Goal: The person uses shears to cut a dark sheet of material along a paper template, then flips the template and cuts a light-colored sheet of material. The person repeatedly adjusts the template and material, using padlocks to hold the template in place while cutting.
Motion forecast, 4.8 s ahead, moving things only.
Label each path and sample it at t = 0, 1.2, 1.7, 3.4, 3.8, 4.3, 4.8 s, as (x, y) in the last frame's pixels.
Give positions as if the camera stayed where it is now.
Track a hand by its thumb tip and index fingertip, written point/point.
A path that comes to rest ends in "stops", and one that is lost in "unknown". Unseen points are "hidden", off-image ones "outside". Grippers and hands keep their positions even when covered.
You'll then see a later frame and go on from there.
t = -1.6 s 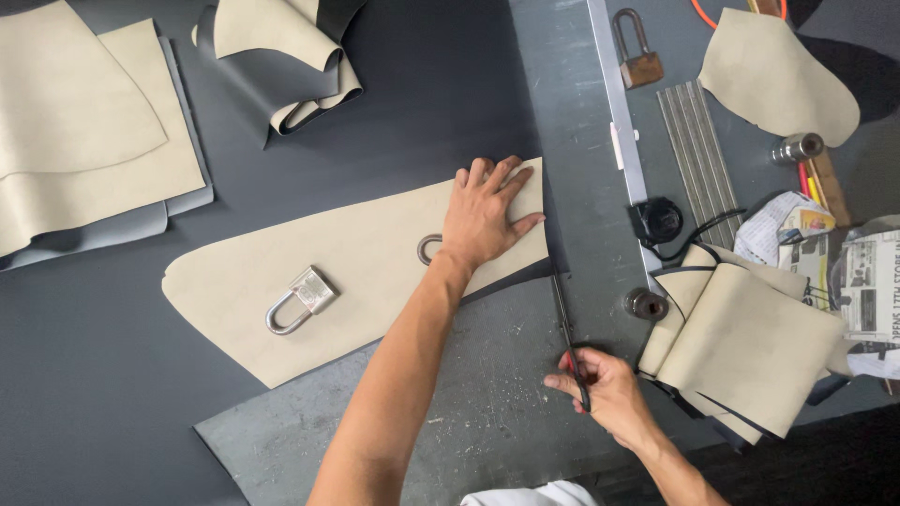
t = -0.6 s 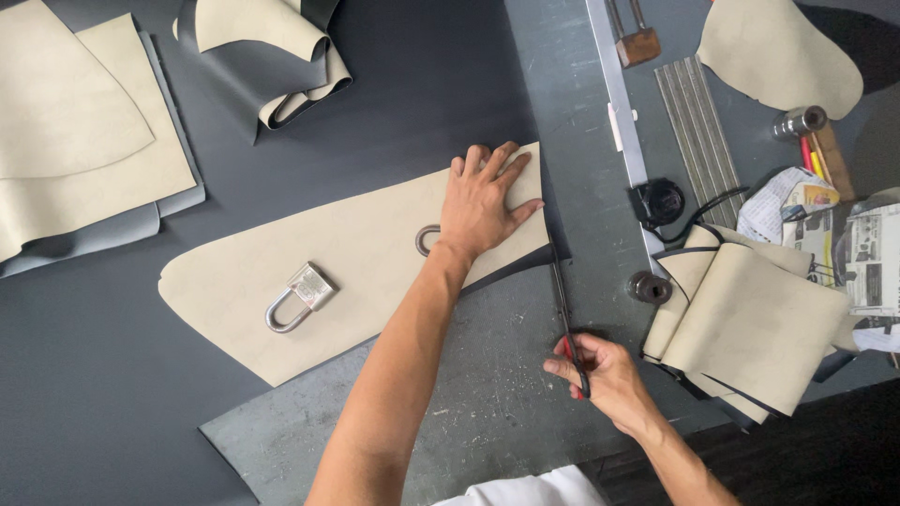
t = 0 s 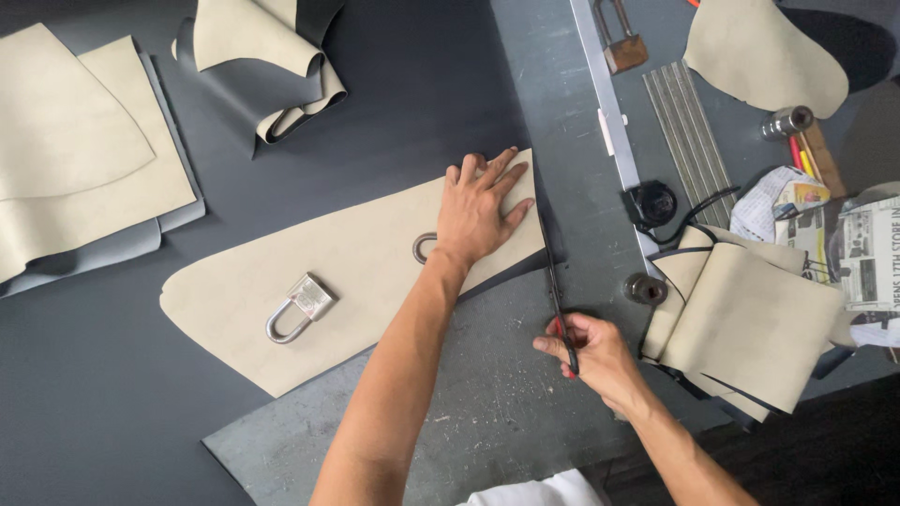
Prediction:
shears with red and black handles: (558, 312) (546, 263) (545, 249) (654, 209) (625, 205) (608, 212) (610, 208)
left hand: (529, 203)/(521, 163) (512, 190)/(521, 159) (513, 185)/(518, 153) unknown
right hand: (536, 343)/(545, 338) (520, 290)/(530, 294) (518, 271)/(528, 275) (706, 246)/(694, 222) (678, 235)/(656, 220) (668, 232)/(650, 217) (669, 230)/(651, 215)

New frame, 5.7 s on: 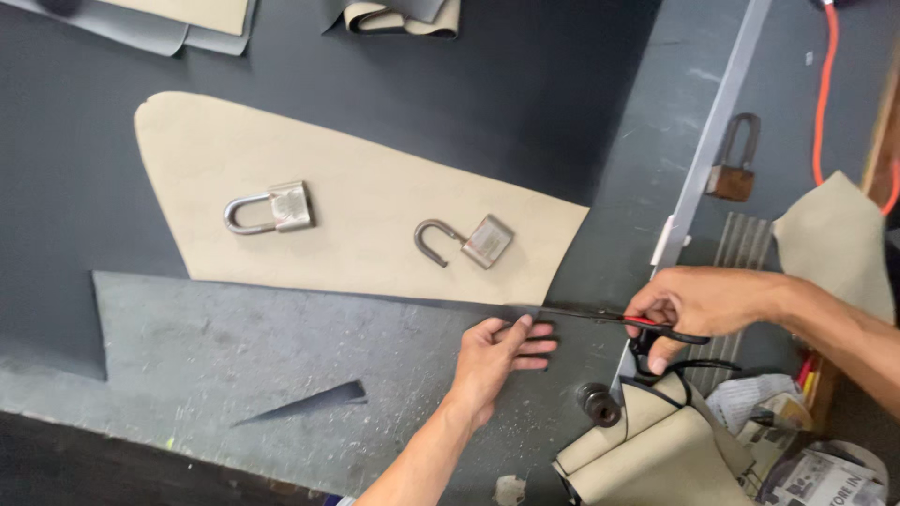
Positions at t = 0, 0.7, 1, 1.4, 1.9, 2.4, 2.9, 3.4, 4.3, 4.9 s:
shears with red and black handles: (619, 318) (602, 315) (599, 319) (570, 317) (551, 307) (549, 297) (552, 297) (544, 299) (481, 297) (430, 277)
long thin dark offcut strip: hidden hidden hidden (512, 317) (512, 313) (506, 305) (508, 306) (495, 304) (468, 309) (459, 306)
left hand: (527, 316)/(538, 326) (532, 318)/(543, 327) (533, 320)/(543, 330) (532, 328)/(540, 342) (534, 333)/(541, 345) (469, 305)/(482, 306) (455, 298)/(461, 299) (453, 303)/(460, 299) (461, 312)/(469, 312) (465, 316)/(474, 321)
right hand: (648, 376)/(633, 346) (630, 375)/(625, 340) (622, 379)/(623, 348) (595, 374)/(595, 345) (567, 359)/(571, 333) (583, 348)/(576, 320) (584, 348)/(580, 321) (570, 355)/(567, 327) (501, 351)/(511, 324) (449, 327)/(456, 301)

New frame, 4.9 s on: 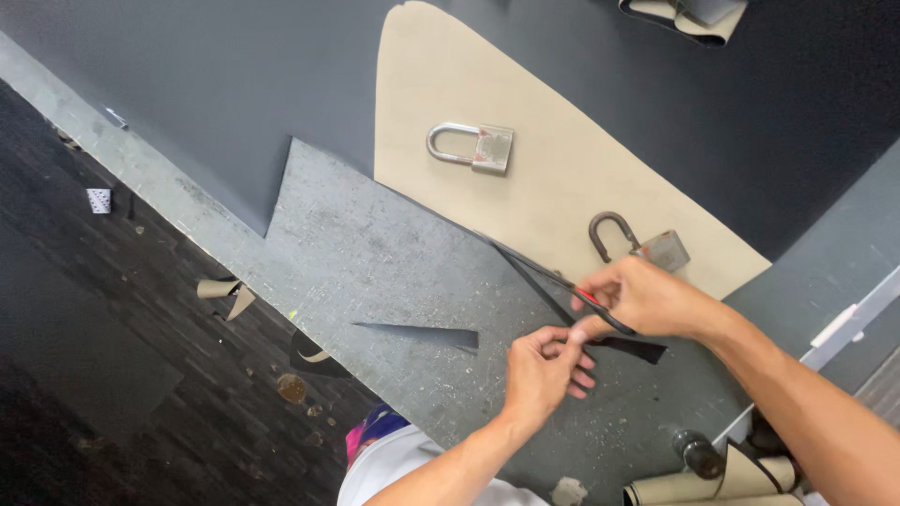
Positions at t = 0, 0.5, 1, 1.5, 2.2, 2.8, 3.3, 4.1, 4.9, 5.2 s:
shears with red and black handles: (565, 284) (511, 258) (483, 246) (463, 234) (428, 238) (364, 298) (366, 254) (360, 227) (355, 157) (354, 132)
large dark sheet of material: (323, 56) (323, 56) (323, 56) (323, 56) (323, 56) outside outside outside outside outside
long thin dark offcut strip: (568, 320) (576, 333) (582, 342) (588, 347) (484, 362) (428, 275) stops
left hand: (579, 333)/(583, 341) (586, 344)/(589, 354) (590, 353)/(592, 361) (601, 362)/(601, 372) (487, 402)/(480, 405) (302, 118)/(301, 100) (309, 129)/(303, 104) (305, 130)/(297, 101) (293, 118)/(291, 94) (286, 113)/(295, 103)
right hand: (572, 339)/(581, 315) (524, 313)/(540, 293) (490, 297)/(504, 280) (468, 284)/(483, 265) (418, 289)/(446, 270) (323, 335)/(350, 331) (325, 282)/(350, 280) (320, 247)/(345, 247) (315, 189)/(338, 193) (313, 163)/(334, 171)

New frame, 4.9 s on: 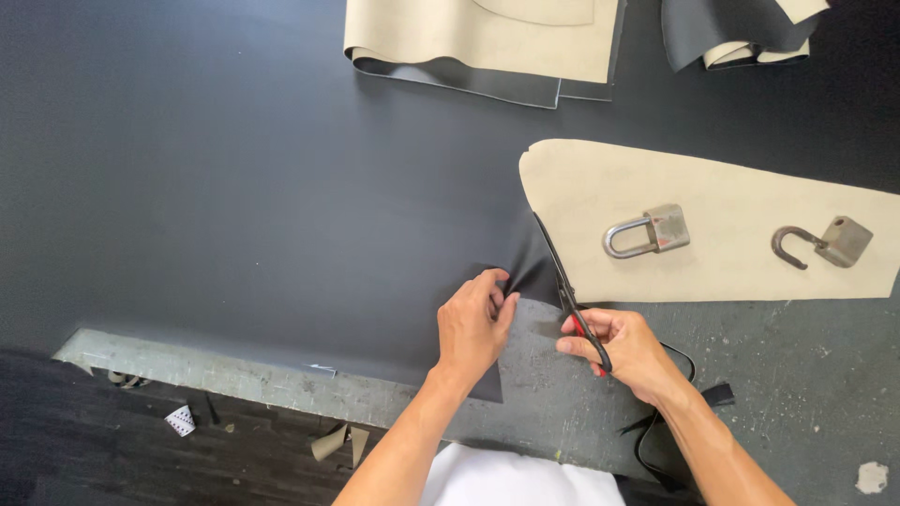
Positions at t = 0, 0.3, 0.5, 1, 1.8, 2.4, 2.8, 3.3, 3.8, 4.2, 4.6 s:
shears with red and black handles: (570, 299) (562, 279) (557, 281) (530, 257) (499, 236) (468, 221) (457, 203) (463, 195) (528, 237) (589, 293) (879, 357)
large dark sheet of material: (457, 148) (464, 149) (461, 152) (454, 146) (464, 129) (437, 134) (432, 133) (418, 135) (415, 129) (433, 138) (422, 164)
left hand: (515, 295)/(504, 276) (506, 294)/(501, 279) (500, 293)/(497, 277) (472, 279)/(473, 265) (417, 239)/(427, 232) (384, 200)/(395, 193) (378, 187)/(390, 184) (378, 184)/(390, 181) (376, 187)/(388, 184) (438, 268)/(446, 256) (622, 334)/(625, 321)
right hand: (558, 346)/(563, 335) (548, 325)/(554, 319) (542, 321)/(547, 317) (508, 290)/(515, 289) (460, 257)/(468, 265) (430, 233)/(429, 246) (427, 203)/(419, 218) (435, 195)/(419, 213) (499, 267)/(504, 282) (567, 332)/(580, 334) (845, 397)/(853, 396)

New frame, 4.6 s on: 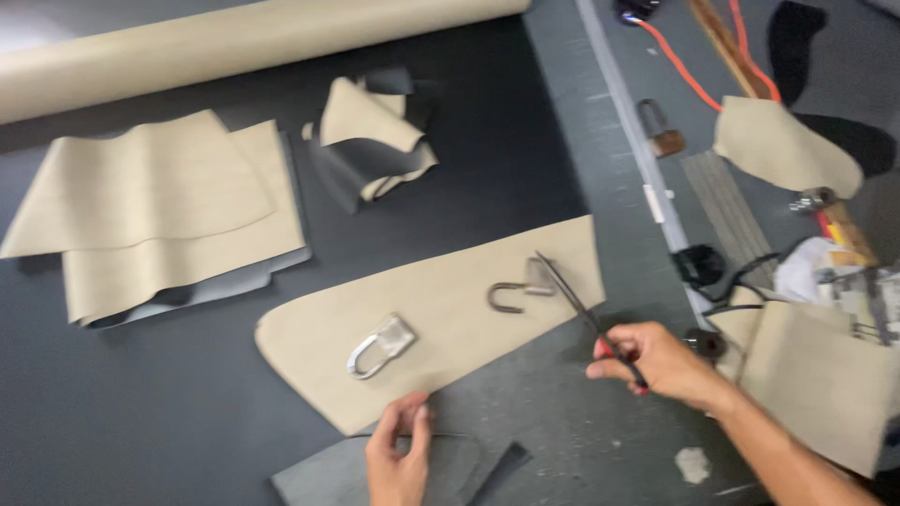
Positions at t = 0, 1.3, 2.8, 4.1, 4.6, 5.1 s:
shears with red and black handles: (593, 326) (661, 205) (646, 212) (626, 218) (622, 220) (618, 223)
left hand: (420, 407)/(420, 394) (603, 267)/(571, 241) (608, 273)/(567, 247) stops
right hand: (589, 370)/(601, 365) (711, 223)/(683, 220) (692, 233)/(680, 224) (674, 239)/(659, 231) (668, 240)/(645, 232) (661, 245)/(640, 234)

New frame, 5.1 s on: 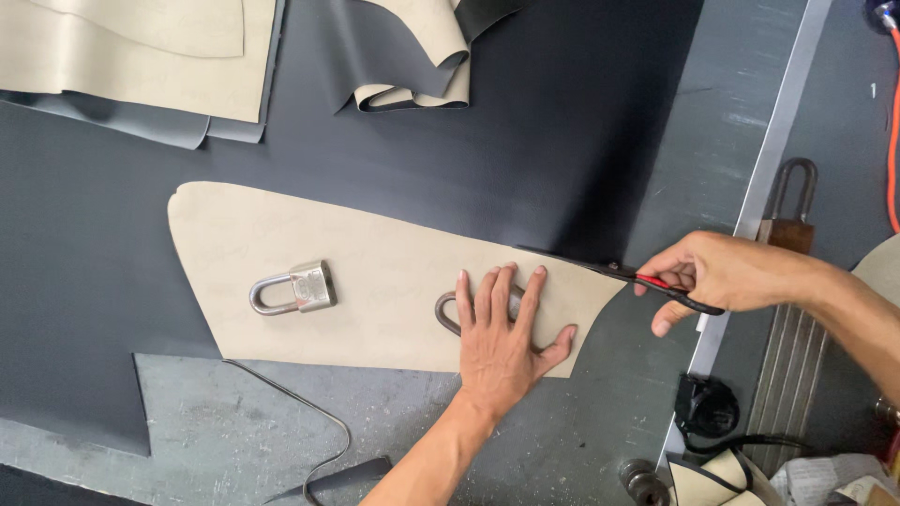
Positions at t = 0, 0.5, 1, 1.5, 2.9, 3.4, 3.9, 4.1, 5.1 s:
shears with red and black handles: (626, 274) (596, 259) (606, 252) (577, 252) (539, 244) (525, 243) (509, 241) (515, 227) (485, 219)
left hand: (572, 328)/(536, 268) (577, 323)/(543, 267) (496, 295)/(470, 249) (494, 293)/(468, 242) (499, 297)/(461, 241) (497, 301)/(453, 245) (509, 304)/(470, 249) (459, 300)/(437, 245) (338, 253)/(316, 205)
right hand: (648, 334)/(643, 300) (620, 321)/(625, 285) (637, 314)/(628, 276) (604, 311)/(602, 278) (564, 304)/(567, 269) (543, 302)/(548, 271) (532, 297)/(534, 261) (539, 284)/(541, 250) (491, 274)/(498, 241)

